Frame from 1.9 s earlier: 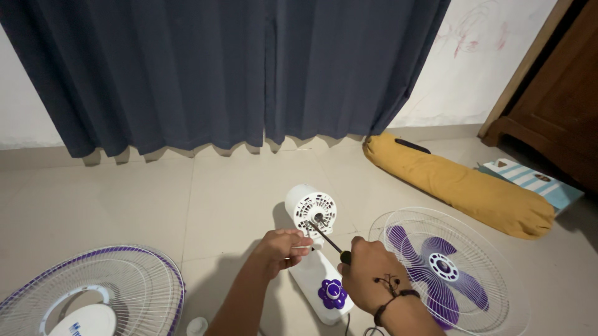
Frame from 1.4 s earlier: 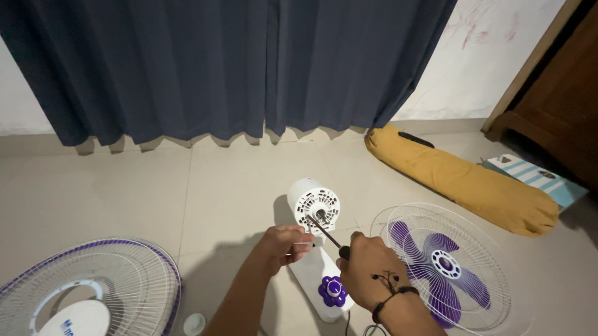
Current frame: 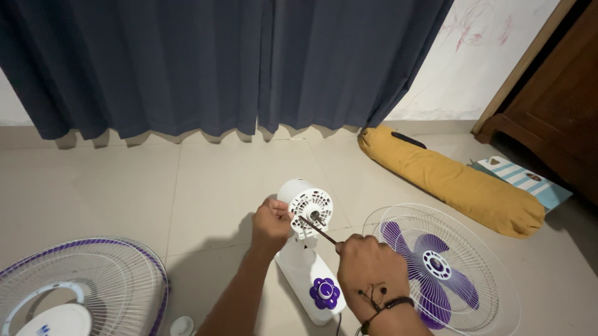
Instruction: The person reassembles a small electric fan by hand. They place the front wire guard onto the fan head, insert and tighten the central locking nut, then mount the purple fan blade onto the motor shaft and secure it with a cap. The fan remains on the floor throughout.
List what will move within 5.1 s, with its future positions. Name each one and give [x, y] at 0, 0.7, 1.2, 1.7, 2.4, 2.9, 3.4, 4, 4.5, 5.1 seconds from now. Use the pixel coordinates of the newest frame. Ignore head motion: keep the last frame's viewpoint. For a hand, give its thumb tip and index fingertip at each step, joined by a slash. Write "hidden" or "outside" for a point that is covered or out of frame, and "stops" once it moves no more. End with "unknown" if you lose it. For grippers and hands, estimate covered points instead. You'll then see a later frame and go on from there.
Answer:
screwdriver with black and yellow handle: [331, 241] [331, 244] [331, 244] [330, 243] [330, 246] [331, 245] [322, 239] [332, 248] [331, 246] [344, 233]
right hand: [340, 250]/[355, 263] [341, 262]/[357, 254] [340, 258]/[356, 266] [339, 257]/[354, 264] [338, 265]/[357, 256] [341, 265]/[353, 259] [348, 267]/[337, 246] [339, 261]/[341, 252] [337, 257]/[342, 252] [351, 250]/[357, 240]

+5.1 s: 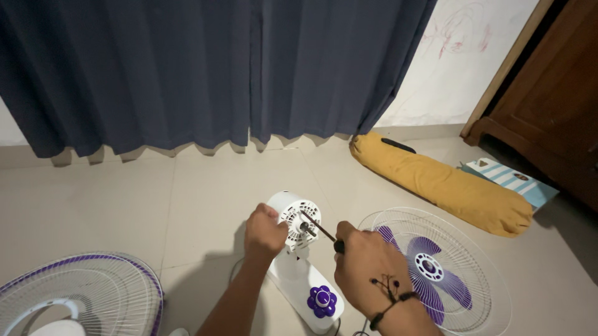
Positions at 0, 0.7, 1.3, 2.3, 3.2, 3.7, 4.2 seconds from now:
left hand: [283, 223]/[274, 215] [296, 220]/[292, 202] stops
right hand: [340, 256]/[345, 246] [338, 258]/[343, 246] [349, 258]/[340, 244] [352, 261]/[339, 242] [347, 261]/[336, 240] [339, 258]/[342, 250] [335, 250]/[344, 249]

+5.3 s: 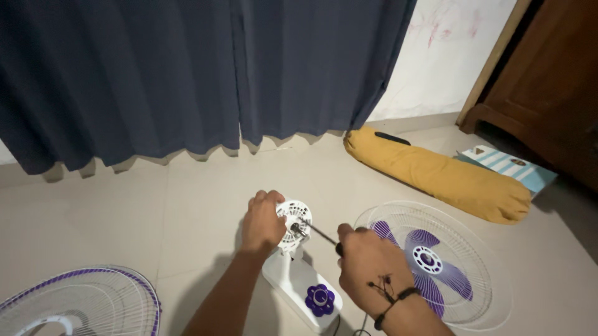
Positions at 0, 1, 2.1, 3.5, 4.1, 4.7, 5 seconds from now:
screwdriver with black and yellow handle: [334, 244] [340, 235] [338, 259] [332, 261] [321, 285] [264, 311] [259, 325]
left hand: [283, 219]/[280, 202] [291, 214]/[293, 200] [287, 239]/[297, 198] [283, 228]/[296, 198] [283, 238]/[286, 192] [208, 285]/[204, 267] [201, 312]/[199, 296]
right hand: [345, 263]/[350, 249] [354, 260]/[347, 245] [333, 278]/[341, 273] [329, 277]/[338, 277] [326, 293]/[335, 285] [278, 322]/[281, 308] [277, 333]/[278, 321]

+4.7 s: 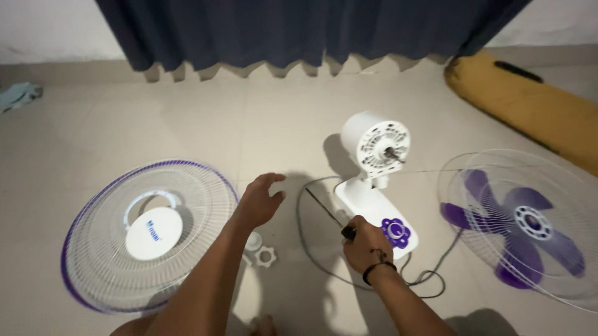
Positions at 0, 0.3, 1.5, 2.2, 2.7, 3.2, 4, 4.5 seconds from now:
screwdriver with black and yellow handle: [342, 226] [333, 238] [339, 233] stops
white wire fan guard: [533, 222] [533, 222] [549, 205] [536, 201] [555, 144] [416, 103] [368, 137] [364, 135]
left hand: [285, 193]/[282, 177] [276, 215]/[274, 202] [445, 197]/[427, 177] [456, 203]/[455, 197] [426, 180]/[436, 127] [309, 142]/[304, 96] [258, 139]/[273, 139] [264, 146]/[274, 143]
right hand: [347, 240]/[351, 229] [342, 250]/[343, 240] [534, 217]/[540, 210] [585, 289]/outside [582, 220]/outside [497, 168]/[530, 158] [440, 175]/[469, 173] [434, 168]/[460, 162]

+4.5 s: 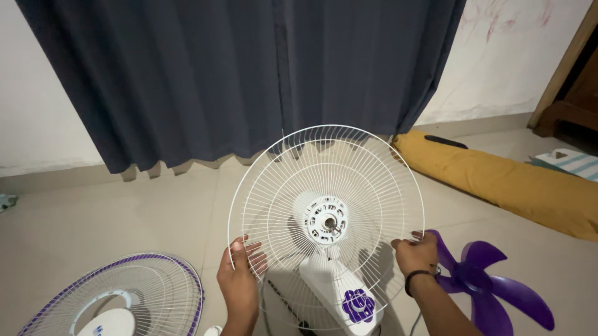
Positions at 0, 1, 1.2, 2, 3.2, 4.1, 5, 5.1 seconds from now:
left hand: [236, 243]/[247, 238] [236, 255]/[245, 248] [238, 256]/[247, 247] [245, 277]/[253, 264] [260, 294]/[271, 287] [269, 305]/[282, 297] [264, 293]/[277, 286] [261, 294]/[272, 290]
right hand: [394, 243]/[416, 235] [397, 229]/[414, 218] [397, 229]/[416, 219] [325, 244]/[337, 215] [325, 229]/[330, 210] [328, 227]/[334, 208] [328, 227]/[340, 216] [328, 227]/[339, 215]

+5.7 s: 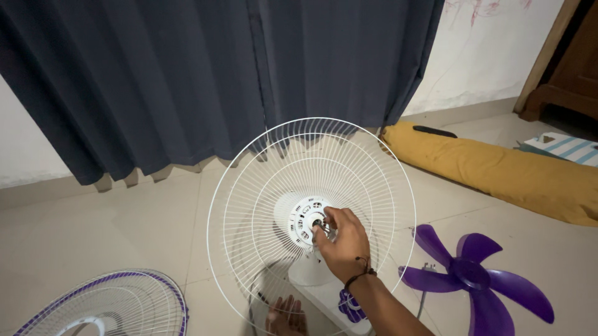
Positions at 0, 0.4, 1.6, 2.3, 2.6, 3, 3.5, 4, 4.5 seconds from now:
white fan motor and base with purple dial: [312, 262] [312, 262] [305, 259] [296, 265] stops
left hand: [271, 306]/[281, 299] [318, 308]/[306, 296] [265, 295]/[267, 289] [266, 293]/[262, 283] [253, 290]/[217, 289] [289, 245]/[282, 227] [306, 233]/[303, 214] [307, 232]/[303, 216] [291, 235]/[292, 219]
right hand: [316, 229]/[326, 209] [315, 232]/[322, 206] [301, 228]/[319, 237] [307, 233]/[301, 221] [310, 239]/[302, 221] [317, 233]/[314, 213] [318, 235]/[310, 214] [325, 230]/[324, 203] [326, 226]/[321, 205]

